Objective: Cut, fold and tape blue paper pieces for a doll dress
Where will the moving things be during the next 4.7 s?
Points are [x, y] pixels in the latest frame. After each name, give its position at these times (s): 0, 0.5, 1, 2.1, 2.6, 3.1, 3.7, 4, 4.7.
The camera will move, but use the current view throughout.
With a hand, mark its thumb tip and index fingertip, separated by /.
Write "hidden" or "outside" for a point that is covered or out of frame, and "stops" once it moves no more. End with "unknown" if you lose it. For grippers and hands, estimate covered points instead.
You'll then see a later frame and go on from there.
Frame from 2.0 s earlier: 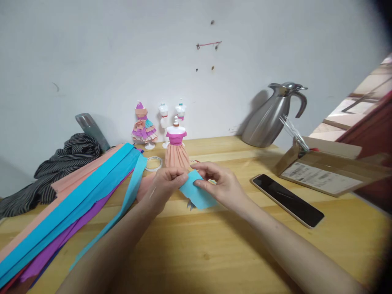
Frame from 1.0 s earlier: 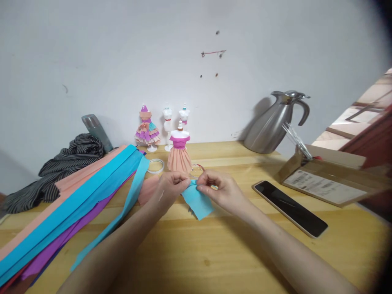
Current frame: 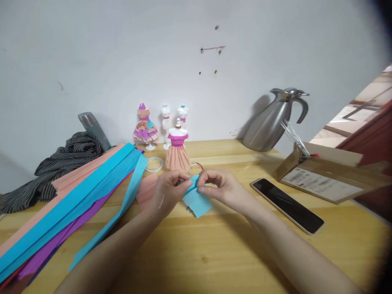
light blue paper strip: [197, 198] [193, 194] [197, 191] [194, 183] [194, 185] [196, 196] [198, 198] [192, 193] [190, 198]
left hand: [196, 183]/[192, 182] [192, 177]/[188, 182] [185, 179]/[189, 183] [180, 167]/[177, 173] [177, 164]/[173, 166] [191, 175]/[190, 186] [174, 162]/[173, 166] [181, 167]/[179, 166] [191, 178]/[190, 177]
right hand: [199, 188]/[202, 189] [198, 186]/[202, 190] [202, 181]/[202, 187] [202, 187]/[203, 193] [202, 186]/[204, 192] [200, 191]/[202, 196] [212, 212]/[217, 216] [210, 189]/[214, 195] [196, 190]/[201, 194]

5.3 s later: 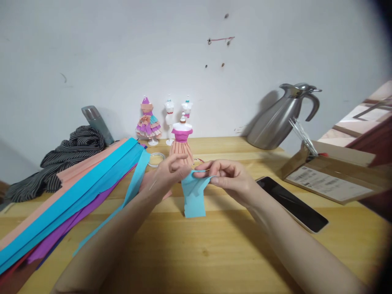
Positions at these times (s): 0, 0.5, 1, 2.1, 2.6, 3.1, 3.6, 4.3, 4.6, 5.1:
light blue paper strip: [195, 194] [194, 189] [192, 193] [184, 205] [193, 198] [192, 196] [197, 199] [199, 196] [201, 199] [203, 200]
left hand: [191, 164]/[190, 159] [191, 178]/[190, 157] unknown
right hand: [211, 178]/[214, 180] [216, 168]/[217, 167] [218, 167]/[218, 164] [208, 174]/[210, 174] [197, 183]/[205, 182] [198, 186]/[206, 186] [205, 173]/[208, 174] [207, 170]/[211, 161] stops

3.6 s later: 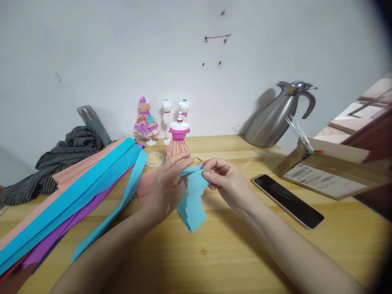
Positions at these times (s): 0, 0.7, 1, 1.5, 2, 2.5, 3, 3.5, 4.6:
light blue paper strip: [194, 198] [196, 196] [198, 199] [200, 199] [199, 199] [199, 200] [199, 202] [199, 203] [203, 199]
right hand: [201, 173]/[205, 173] [204, 170]/[208, 160] [204, 171]/[207, 163] [204, 171]/[207, 163] [205, 171]/[207, 164] [205, 172]/[207, 165] [203, 174]/[206, 166] [203, 174]/[202, 165] [203, 174]/[199, 177]

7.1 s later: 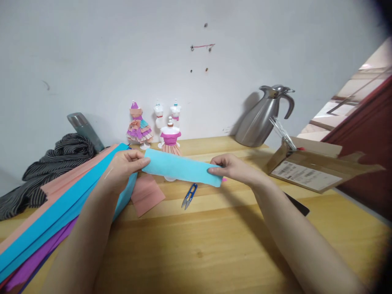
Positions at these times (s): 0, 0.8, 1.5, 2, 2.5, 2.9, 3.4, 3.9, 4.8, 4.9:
light blue paper strip: [182, 168] [189, 157] [192, 171] [193, 181] [192, 180] [194, 181] [198, 183] [195, 166] [193, 159] [193, 159]
left hand: [151, 160]/[143, 166] [156, 156]/[150, 160] [164, 171]/[158, 173] [164, 181]/[159, 183] [162, 182]/[161, 183] [162, 185]/[161, 186] [162, 188]/[159, 189] [161, 171]/[161, 170] [161, 168]/[159, 167] [161, 169]/[157, 167]
right hand: [208, 172]/[215, 176] [221, 152]/[219, 144] [218, 169]/[214, 167] [221, 179]/[228, 179] [221, 179]/[227, 179] [223, 180]/[230, 179] [226, 182]/[235, 180] [229, 158]/[234, 161] [228, 151]/[232, 155] [228, 150]/[233, 154]

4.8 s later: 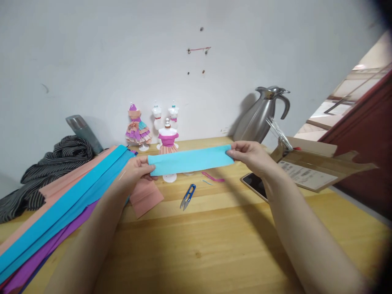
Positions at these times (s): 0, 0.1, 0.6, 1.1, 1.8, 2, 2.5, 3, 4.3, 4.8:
light blue paper strip: [190, 160] [190, 160] [191, 164] [189, 171] [184, 182] [184, 183] [179, 190] [177, 193] [186, 201] [187, 201]
left hand: [159, 169]/[157, 168] [159, 170]/[155, 168] [160, 171]/[157, 170] [163, 176]/[161, 176] [173, 186]/[173, 188] [174, 184]/[169, 190] [178, 187]/[177, 193] [174, 189]/[174, 193] [185, 200]/[174, 202] [184, 200]/[175, 204]
right hand: [225, 152]/[229, 155] [225, 151]/[230, 155] [222, 155]/[229, 159] [211, 163]/[219, 166] [189, 176]/[193, 177] [187, 179]/[186, 169] [181, 187]/[177, 178] [183, 194]/[180, 193] [189, 192]/[192, 194] [190, 191]/[190, 194]

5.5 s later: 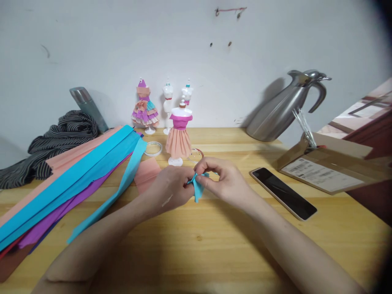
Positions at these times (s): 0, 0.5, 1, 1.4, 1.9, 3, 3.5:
light blue paper strip: [197, 186] [197, 186] [198, 185] [198, 182] [199, 188] [198, 162] [203, 173]
left hand: [194, 186]/[183, 189] [193, 185]/[183, 187] [193, 183]/[184, 187] [185, 183]/[182, 185] [194, 178]/[187, 183] [179, 153]/[172, 159] [188, 163]/[187, 168]
right hand: [199, 177]/[200, 180] [198, 176]/[193, 174] [200, 174]/[203, 177] [200, 171]/[205, 175] [197, 176]/[199, 175] [214, 161]/[212, 152] [206, 178]/[197, 159]

